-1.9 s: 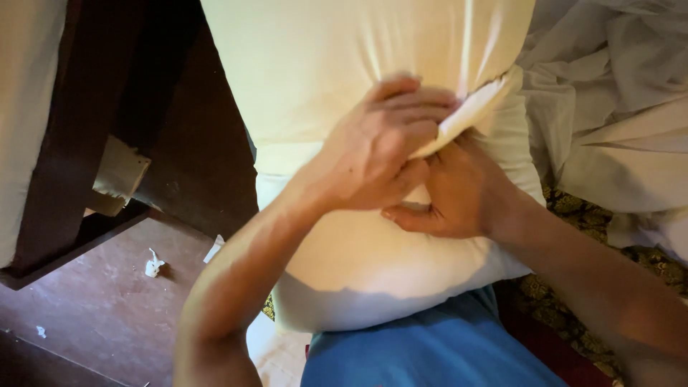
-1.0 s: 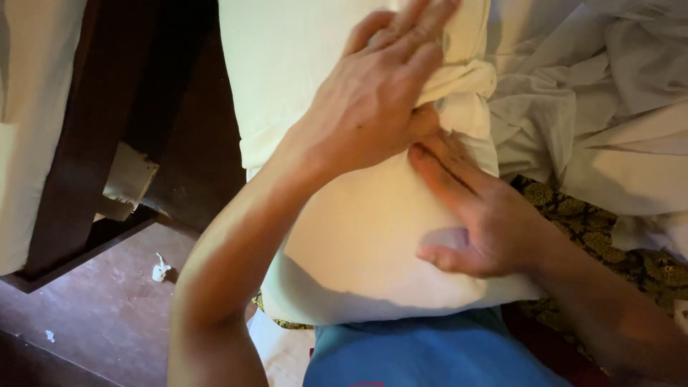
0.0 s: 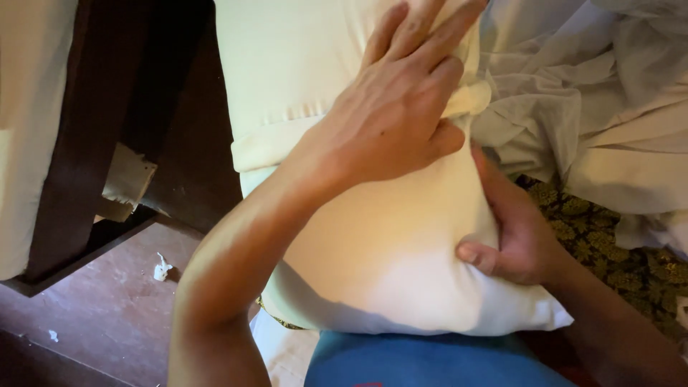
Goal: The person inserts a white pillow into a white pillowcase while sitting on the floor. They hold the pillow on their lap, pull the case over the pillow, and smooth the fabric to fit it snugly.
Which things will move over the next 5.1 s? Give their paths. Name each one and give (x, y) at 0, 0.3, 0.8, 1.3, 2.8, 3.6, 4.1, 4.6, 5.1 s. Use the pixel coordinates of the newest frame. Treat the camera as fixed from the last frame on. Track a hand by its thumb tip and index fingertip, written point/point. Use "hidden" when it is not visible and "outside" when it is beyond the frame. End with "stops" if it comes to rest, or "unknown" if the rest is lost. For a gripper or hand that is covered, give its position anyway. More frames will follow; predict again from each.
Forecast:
white pillow: (387, 236) (386, 251) (391, 260) (399, 242) (430, 132) (488, 145) (434, 159) (489, 154) (453, 149)
white pillowcase: (328, 59) (340, 69) (329, 64) (332, 54) outside (365, 29) (368, 13) (368, 40) (336, 33)
left hand: (446, 127)/(441, 93) (465, 167)/(452, 158) (439, 176)/(444, 147) (410, 136)/(404, 95) (343, 144)/(331, 104) (359, 193)/(360, 171) (336, 129)/(333, 104) (357, 179)/(360, 182) (358, 105)/(354, 75)
right hand: (459, 256)/(457, 146) (436, 224)/(423, 205) (465, 278)/(470, 173) (485, 231)/(470, 189) (371, 257)/(368, 217) (370, 204)/(361, 157) (417, 287)/(385, 148) (428, 239)/(403, 152) (385, 248)/(349, 172)

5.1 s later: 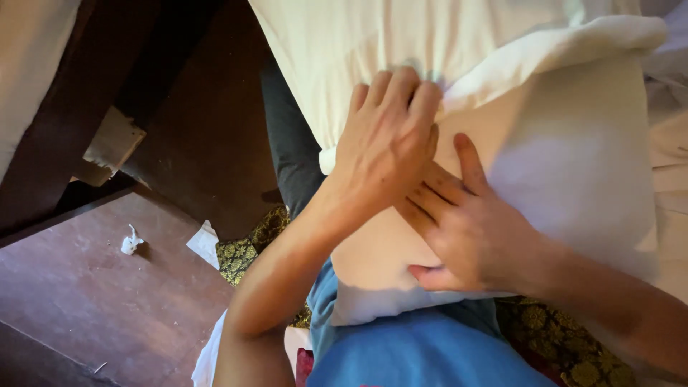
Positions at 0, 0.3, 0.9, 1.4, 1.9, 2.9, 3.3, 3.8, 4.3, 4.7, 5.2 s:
white pillow: (505, 183) (487, 202) (469, 208) (459, 211) (482, 225) (446, 259) (481, 240) (456, 231) (440, 243) (431, 245) (522, 237)
white pillowcase: (425, 43) (415, 39) (423, 41) (391, 43) (429, 49) (451, 50) (486, 41) (453, 24) (434, 31) (444, 30) outside
left hand: (424, 120)/(433, 90) (420, 161)/(437, 141) (431, 154)/(445, 136) (505, 110)/(518, 73) (488, 177)/(493, 164) (530, 196)/(564, 163) (511, 183)/(504, 165) (512, 135)/(508, 121) (494, 181)/(511, 152) (495, 179)/(522, 150) (561, 226)/(562, 210)
right hand: (411, 266)/(394, 184) (435, 249)/(440, 161) (491, 234)/(473, 168) (460, 240)/(462, 153) (510, 227)/(517, 191) (492, 217)/(502, 164) (561, 230)/(569, 161) (499, 254)/(511, 143) (484, 215)/(487, 162) (496, 251)/(487, 215) (556, 224)/(581, 184)

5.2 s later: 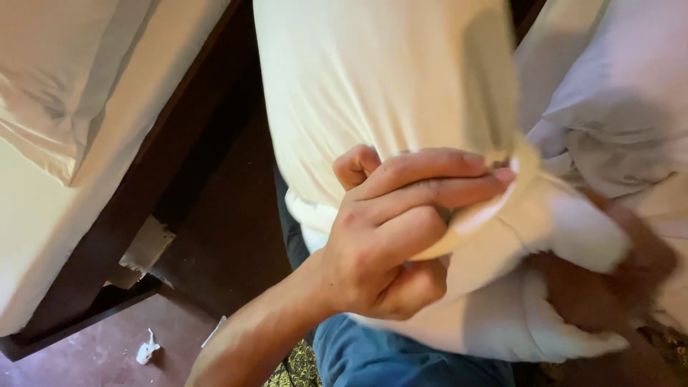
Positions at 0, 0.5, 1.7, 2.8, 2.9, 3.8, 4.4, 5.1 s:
white pillow: (489, 274) (490, 237) (466, 243) (464, 258) (467, 257) (456, 259) (465, 261) (447, 248)
white pillowcase: (387, 91) (427, 47) (397, 83) (408, 128) (407, 131) (390, 131) (394, 144) (377, 139)
left hand: (442, 260)/(437, 247) (388, 187)/(372, 172) (361, 214)/(351, 208) (386, 228)/(402, 218) (386, 234)/(408, 223) (410, 196)/(414, 185) (401, 247)/(422, 254) (357, 231)/(347, 215)
right hand: (517, 258)/(527, 218) (551, 297)/(579, 270) (377, 298)/(387, 217) (413, 333)/(409, 227) (400, 320)/(404, 217) (473, 346)/(439, 241) (433, 287)/(422, 223) (479, 282)/(460, 260)

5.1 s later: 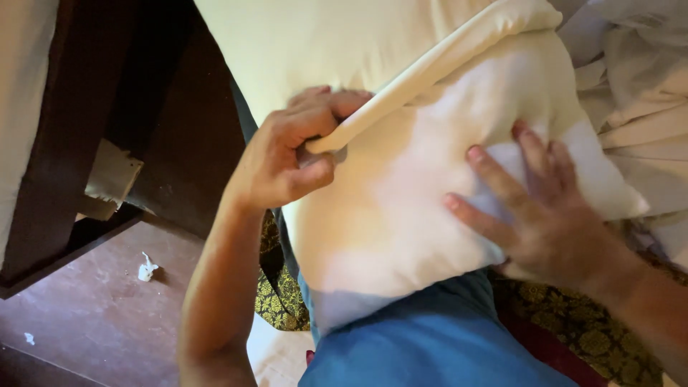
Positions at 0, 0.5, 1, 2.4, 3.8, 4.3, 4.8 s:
white pillow: (435, 183) (420, 189) (416, 222) (458, 216) (414, 252) (462, 254) (557, 227)
white pillowcase: (349, 48) (314, 54) (342, 65) (365, 63) (381, 68) (392, 20) (546, 19)
left hand: (333, 171)/(319, 152) (400, 114)/(403, 92) (416, 162)/(429, 148) (474, 147)/(493, 96) (526, 167)/(521, 154) (528, 139)/(549, 158) (442, 194)/(423, 166)
right hand: (468, 217)/(450, 195) (401, 243)/(419, 151) (398, 205)/(403, 126) (520, 213)/(541, 153) (489, 250)/(490, 202) (572, 244)/(616, 151) (492, 337)/(529, 357)

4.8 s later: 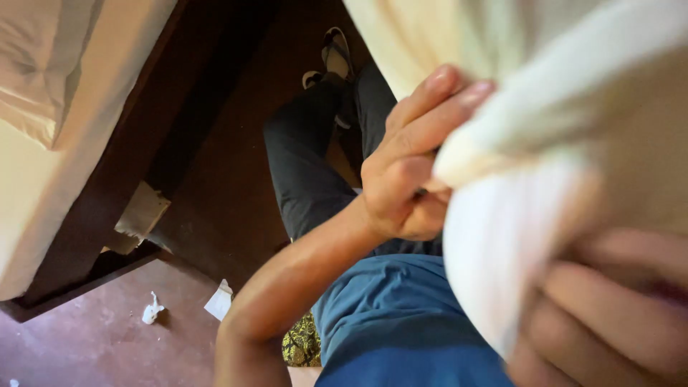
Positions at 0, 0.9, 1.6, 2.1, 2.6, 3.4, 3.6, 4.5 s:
white pillow: (548, 226) (487, 181) (487, 191) (506, 204) (503, 207) (486, 234) (486, 237) (494, 234)
white pillowcase: (527, 59) (437, 70) (437, 83) (430, 90) (428, 92) (423, 98) (420, 99) (439, 87)
left hand: (449, 191)/(435, 174) (386, 189)/(389, 153) (376, 205)/(376, 194) (434, 185)/(442, 180) (411, 205)/(445, 173) (510, 192)/(498, 181) (482, 205)/(490, 190) (445, 136)/(455, 155)
right hand: (493, 321)/(528, 347) (397, 258)/(414, 179) (424, 295)/(424, 191) (428, 256)/(434, 187) (443, 294)/(437, 198) (459, 225)/(458, 182) (459, 229)/(461, 194) (574, 217)/(567, 245)

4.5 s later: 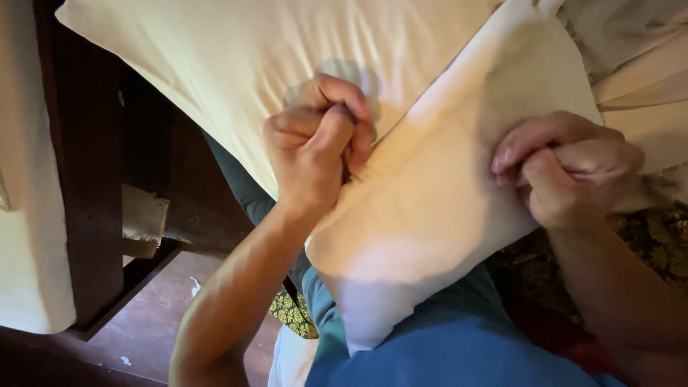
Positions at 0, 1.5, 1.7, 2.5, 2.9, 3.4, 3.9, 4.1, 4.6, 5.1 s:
white pillow: (446, 193) (426, 186) (425, 190) (356, 192) (370, 231) (365, 188) (365, 235) (366, 230) (356, 212) (370, 224)
white pillowcase: (312, 59) (311, 52) (309, 63) (213, 100) (254, 107) (217, 116) (244, 115) (242, 116) (221, 107) (255, 106)
left hand: (345, 112)/(359, 135) (357, 161)/(371, 94) (326, 186)/(351, 128) (293, 161)/(285, 138) (337, 202)/(337, 200) (325, 147)/(305, 87) (379, 167)/(392, 103) (363, 159)/(391, 105) (389, 90)/(368, 46) (427, 121)/(419, 106)
right hand: (527, 150)/(524, 185) (499, 124)/(525, 90) (520, 122)/(536, 119) (359, 264)/(339, 179) (338, 199)/(326, 166) (386, 212)/(383, 123) (382, 204)/(371, 172) (383, 193)/(372, 142) (420, 225)/(407, 109) (411, 189)/(405, 176)

